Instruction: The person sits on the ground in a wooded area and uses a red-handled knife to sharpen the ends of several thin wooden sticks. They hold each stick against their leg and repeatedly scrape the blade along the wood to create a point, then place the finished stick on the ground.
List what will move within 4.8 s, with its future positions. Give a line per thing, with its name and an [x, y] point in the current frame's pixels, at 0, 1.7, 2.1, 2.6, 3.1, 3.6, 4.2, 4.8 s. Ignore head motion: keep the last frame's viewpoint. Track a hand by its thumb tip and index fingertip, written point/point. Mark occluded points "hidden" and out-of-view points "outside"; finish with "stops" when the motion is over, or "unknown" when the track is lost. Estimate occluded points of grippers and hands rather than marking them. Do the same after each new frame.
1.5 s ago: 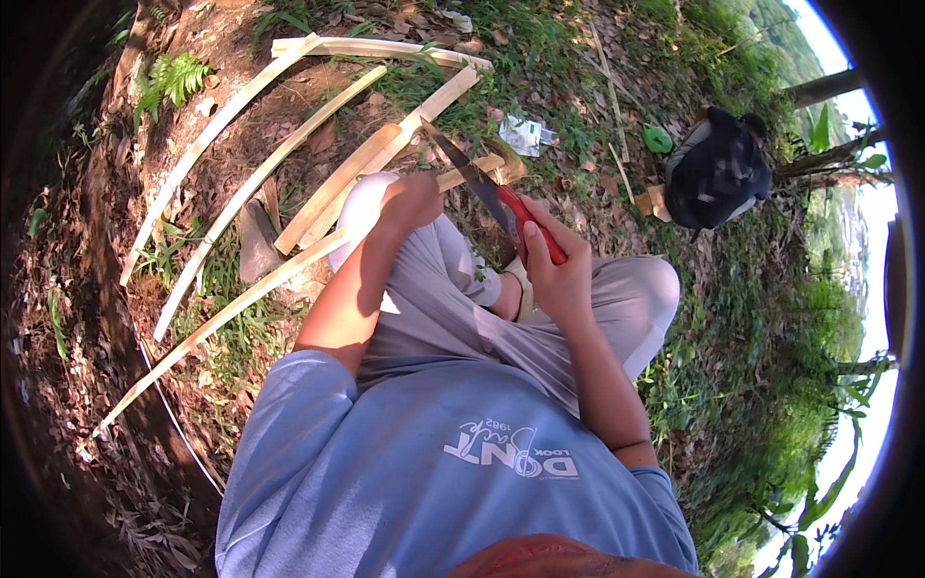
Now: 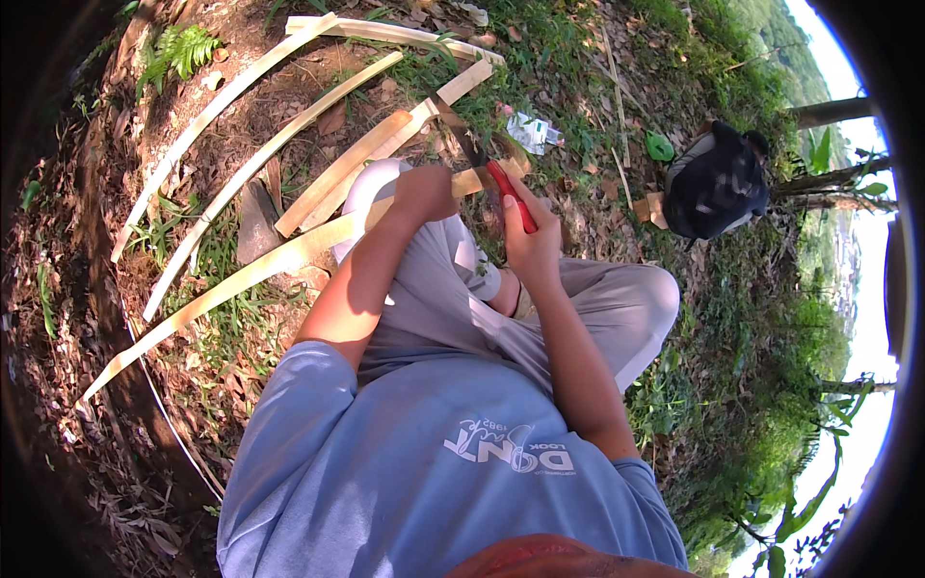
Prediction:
red-handled hand saw: [483, 159] [527, 272] [480, 170] [508, 206] [514, 235] [490, 177] [553, 268] [514, 232]
right hand: [506, 202]/[510, 180] [553, 325]/[557, 291] [509, 219]/[513, 195] [540, 257]/[543, 228] [544, 293]/[547, 263] [500, 219]/[505, 188] [571, 322]/[574, 287] [534, 282]/[538, 249]

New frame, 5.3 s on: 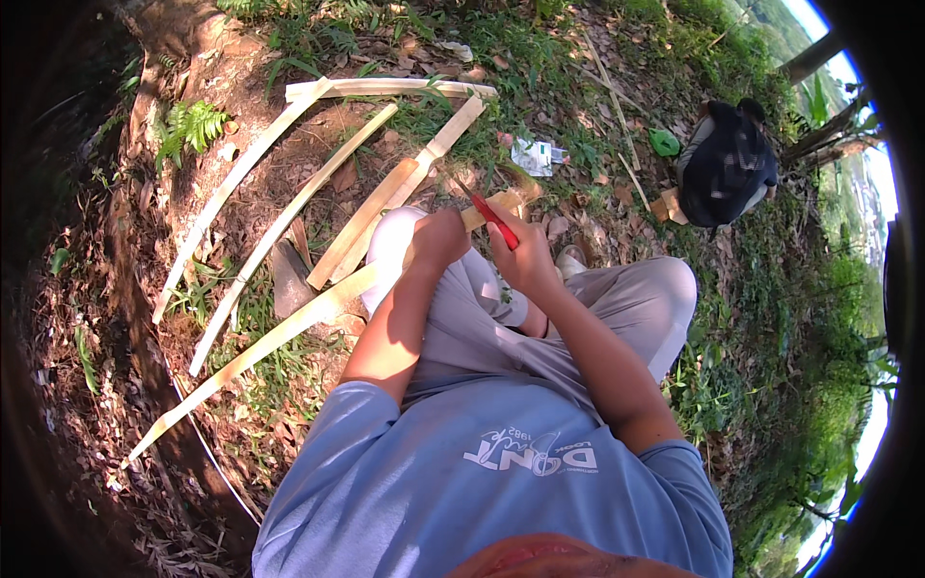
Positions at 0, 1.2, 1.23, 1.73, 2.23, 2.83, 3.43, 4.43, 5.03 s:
red-handled hand saw: [474, 199] [526, 261] [526, 259] [529, 245] [530, 248] [538, 263] [537, 258] [478, 197] [506, 226]
right hand: [493, 231]/[493, 208] [566, 320]/[566, 285] [564, 319]/[565, 282] [567, 294]/[567, 266] [569, 292]/[568, 264] [578, 309]/[576, 282] [578, 299]/[576, 274] [508, 226]/[505, 207] [543, 265]/[542, 240]

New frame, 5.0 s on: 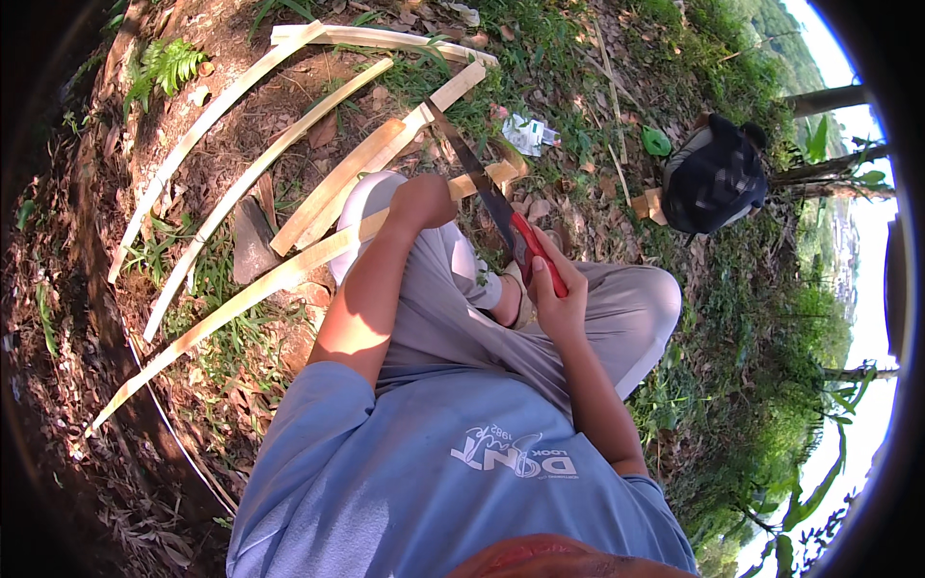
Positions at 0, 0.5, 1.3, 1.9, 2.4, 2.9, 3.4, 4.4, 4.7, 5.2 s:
red-handled hand saw: [502, 210] [549, 267] [546, 280] [460, 152] [540, 270] [523, 235] [478, 170] [504, 214] [464, 157] [533, 277]
right hand: [536, 259]/[538, 231] [595, 327]/[594, 294] [590, 349]/[591, 316] [482, 186]/[485, 164] [580, 337]/[582, 304] [560, 279]/[561, 250] [504, 218]/[508, 191] [526, 261]/[531, 231] [474, 190]/[480, 166] [566, 351]/[568, 317]

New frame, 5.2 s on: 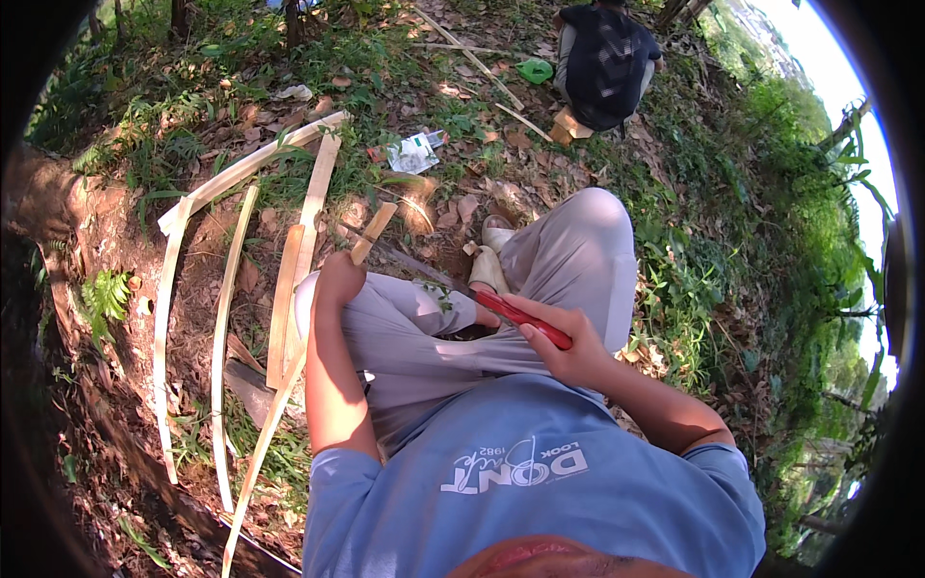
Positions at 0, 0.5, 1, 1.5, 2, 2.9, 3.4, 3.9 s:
red-handled hand saw: [455, 289] [435, 275] [352, 225] [491, 302] [365, 236] [481, 303] [343, 226] [444, 285]
long pointed bamboo strip: [285, 390] [287, 403] [289, 377] [290, 351] [303, 349] [298, 352] [294, 377] [274, 408]
left hand: [361, 265]/[354, 262] [372, 269]/[359, 267] [363, 259]/[353, 261] [344, 261]/[339, 257] [365, 254]/[346, 258] [351, 268]/[343, 262] [376, 251]/[351, 252] [363, 268]/[358, 266]
right hand: [528, 331]/[510, 300] [491, 306]/[475, 272] [376, 250]/[362, 222] [519, 342]/[495, 305] [381, 267]/[372, 256] [516, 347]/[492, 310] [358, 251]/[348, 230] [495, 314]/[481, 282]

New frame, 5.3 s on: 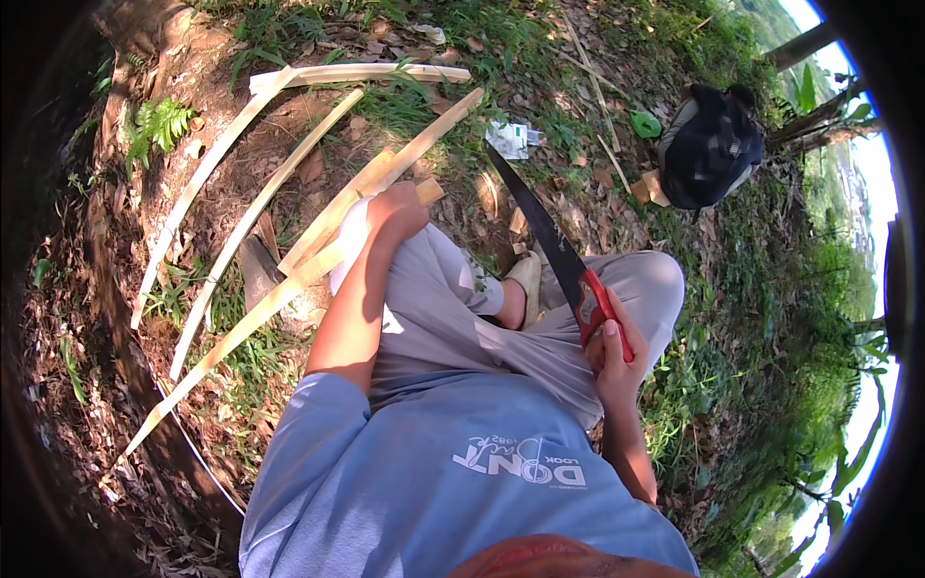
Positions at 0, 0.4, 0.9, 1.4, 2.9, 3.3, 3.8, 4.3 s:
red-handled hand saw: [564, 260] [531, 255] [516, 269] [637, 217] [629, 209] [632, 212] [636, 214] [639, 218]
long pointed bamboo strip: [267, 306] [267, 305] [260, 314] [261, 309] [235, 330] [261, 309] [262, 308] [254, 314]
short flat bamboo slat: [334, 210] [334, 210] [334, 210] [332, 213] [373, 224] [383, 219] [365, 221] [358, 222]
left hand: [418, 209]/[409, 199] [416, 212]/[410, 200] [423, 214]/[417, 201] [379, 165]/[370, 174] [347, 247]/[347, 228] [346, 256]/[346, 232] [332, 257]/[331, 230] [327, 258]/[326, 229]
right hand: [608, 324]/[606, 295] [549, 320]/[557, 279] [560, 326]/[562, 288] [683, 273]/[679, 246] [678, 233]/[665, 219] [670, 237]/[663, 219] stops

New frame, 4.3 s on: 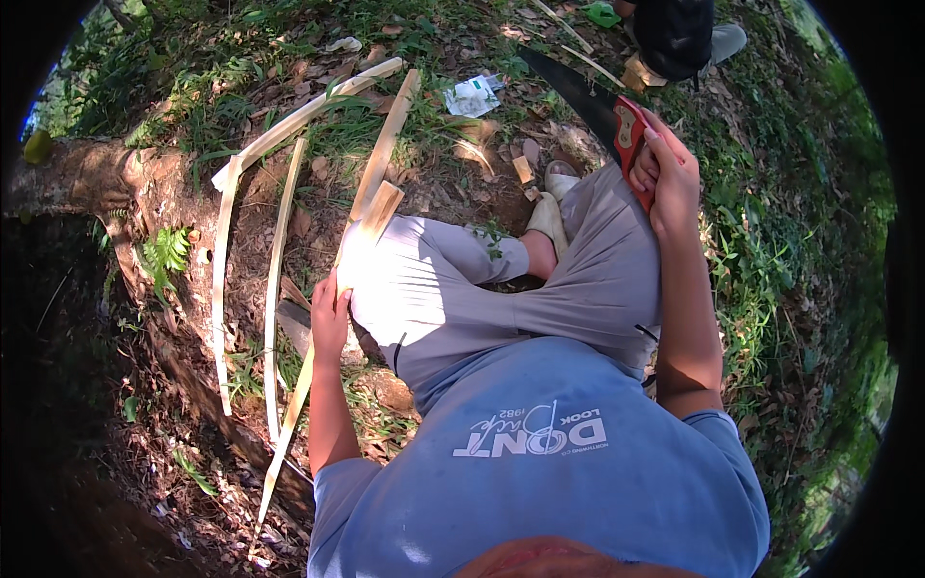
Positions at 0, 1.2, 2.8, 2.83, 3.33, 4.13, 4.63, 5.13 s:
red-handled hand saw: [604, 118] [609, 117] [612, 115] [613, 118] [608, 112] [591, 107] [379, 285] [359, 327]
long pointed bamboo strip: [309, 364] [311, 362] [344, 312] [343, 314] [337, 331] [332, 338] [340, 325] [340, 325]
short flat bamboo slat: [364, 246] [364, 241] [448, 130] [450, 126] [453, 139] [449, 144] [459, 133] [458, 131]
left hand: [346, 292]/[333, 269] [350, 292]/[337, 283] [447, 148]/[421, 163] [449, 149]/[422, 163] [463, 148]/[432, 154] [464, 149]/[431, 155] [472, 143]/[437, 145] [471, 144]/[436, 146]
right hand: [650, 132]/[637, 112] [651, 134]/[641, 114] [662, 130]/[652, 109] [662, 130]/[652, 109] [663, 126]/[653, 105] [647, 130]/[641, 100] [425, 301]/[409, 249] [408, 363]/[386, 333]

